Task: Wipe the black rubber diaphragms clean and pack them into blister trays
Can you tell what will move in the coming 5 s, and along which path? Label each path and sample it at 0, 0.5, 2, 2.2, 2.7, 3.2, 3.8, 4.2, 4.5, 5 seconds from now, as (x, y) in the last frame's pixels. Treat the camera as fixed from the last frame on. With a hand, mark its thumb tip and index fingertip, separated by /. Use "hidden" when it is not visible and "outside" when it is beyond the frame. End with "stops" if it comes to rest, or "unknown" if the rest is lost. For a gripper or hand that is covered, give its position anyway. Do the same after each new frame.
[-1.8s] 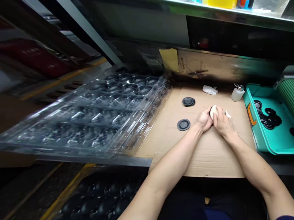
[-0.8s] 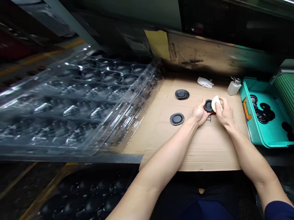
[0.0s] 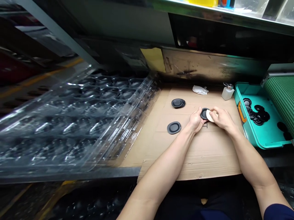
black oval rubber diaphragm: (205, 114) (204, 113) (198, 107) (197, 107) (195, 107) (211, 117) (204, 113) (203, 113) (205, 116) (207, 118)
cream half-round sponge: (209, 116) (207, 109) (207, 115) (208, 115) (208, 118) (221, 124) (221, 124) (221, 124) hidden hidden
small twisted white cloth: (222, 115) (222, 115) (222, 115) (222, 115) (222, 115) (225, 95) (225, 82) (187, 108) (196, 110) (207, 111)
left hand: (202, 107)/(207, 109) (200, 107)/(207, 106) (193, 104)/(202, 100) (192, 104)/(203, 100) (188, 101)/(201, 101) (205, 103)/(214, 110) (197, 101)/(209, 108) (199, 105)/(207, 109) (202, 105)/(208, 115) (206, 109)/(211, 119)
right hand: (209, 113)/(208, 111) (208, 110)/(212, 102) (211, 113)/(213, 116) (213, 113)/(214, 116) (212, 111)/(215, 115) (229, 97)/(228, 95) (235, 85)/(233, 83) (209, 104)/(209, 106) (208, 111)/(207, 112) (209, 112)/(207, 113)

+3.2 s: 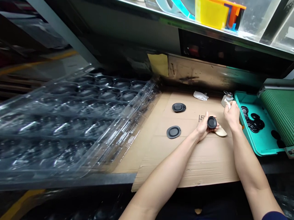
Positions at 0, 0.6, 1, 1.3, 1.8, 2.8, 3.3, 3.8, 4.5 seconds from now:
black oval rubber diaphragm: (212, 123) (204, 119) (203, 119) (206, 121) (208, 124) (206, 123) stops
small twisted white cloth: (228, 105) (229, 92) (202, 115) (207, 117) (212, 119) (209, 118) stops
left hand: (206, 110)/(214, 116) (199, 107)/(210, 114) (200, 111)/(208, 115) (203, 111)/(209, 121) (206, 115)/(211, 125) (205, 115)/(210, 125) stops
right hand: (228, 105)/(228, 103) (234, 93)/(233, 91) (210, 111)/(210, 113) (209, 117)/(208, 118) (209, 118)/(208, 119) stops

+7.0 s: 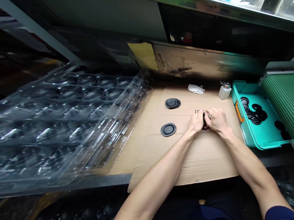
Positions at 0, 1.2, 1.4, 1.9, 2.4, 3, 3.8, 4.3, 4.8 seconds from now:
black oval rubber diaphragm: (204, 119) (201, 109) (199, 111) (199, 111) (201, 108) (198, 111) (203, 112) (203, 111) (170, 100)
cream half-round sponge: hidden (200, 112) (204, 105) (204, 106) (200, 114) (203, 112) hidden hidden (205, 114)
left hand: (203, 109)/(208, 120) (197, 107)/(204, 103) (195, 106)/(204, 103) (195, 105)/(203, 102) (196, 106)/(204, 103) (198, 107)/(205, 106) (210, 116)/(199, 98) (211, 116)/(201, 100) (176, 94)/(172, 97)
right hand: (206, 113)/(206, 115) (199, 116)/(200, 112) (200, 113)/(200, 110) (201, 113)/(201, 107) (197, 119)/(199, 109) (202, 114)/(205, 105) (209, 112)/(207, 112) stops

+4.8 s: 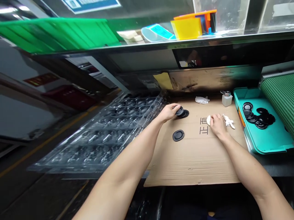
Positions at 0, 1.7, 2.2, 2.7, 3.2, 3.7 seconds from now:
stack of black rubber diaphragms: (183, 114) (219, 210) (213, 193) (213, 185) stops
left hand: (183, 105)/(181, 108) outside/(224, 208) (214, 182)/(216, 186) (212, 177)/(213, 178) (218, 193)/(215, 180) (207, 177)/(211, 178)
right hand: (212, 118)/(211, 118) outside outside outside outside outside

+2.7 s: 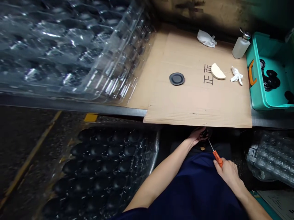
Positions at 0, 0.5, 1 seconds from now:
left hand: (206, 127)/(206, 129) (210, 138)/(208, 130) (201, 127)/(203, 129)
right hand: (216, 161)/(220, 165) (219, 156)/(221, 160) (215, 157)/(218, 162)

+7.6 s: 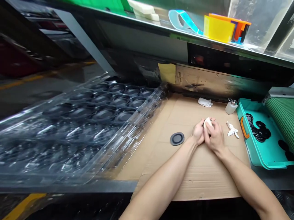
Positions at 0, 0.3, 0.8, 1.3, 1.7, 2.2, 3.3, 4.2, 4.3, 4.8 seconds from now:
black oval rubber diaphragm: (204, 125) (206, 123) (206, 123) (209, 121) (208, 125) (211, 125) (209, 127) (211, 127) (213, 125) (216, 128)
cream half-round sponge: (208, 123) (212, 119) (210, 121) (208, 124) (217, 123) (215, 129) (213, 123) (217, 121) (210, 128) (221, 124)
left hand: (206, 118)/(213, 116) (205, 118)/(212, 118) (205, 118)/(213, 117) (204, 118)/(212, 118) (205, 118)/(213, 117) (208, 119)/(215, 119) (208, 121)/(216, 121) (208, 121)/(216, 121) (208, 121)/(216, 121) (225, 132)/(213, 113)
right hand: (209, 126)/(208, 119) (209, 127)/(209, 120) (209, 128)/(208, 121) (208, 129)/(207, 121) (214, 127)/(218, 118) (214, 127)/(212, 127) (214, 123)/(215, 123) (214, 124)/(215, 124) (212, 125)/(214, 123) (218, 124)/(219, 122)

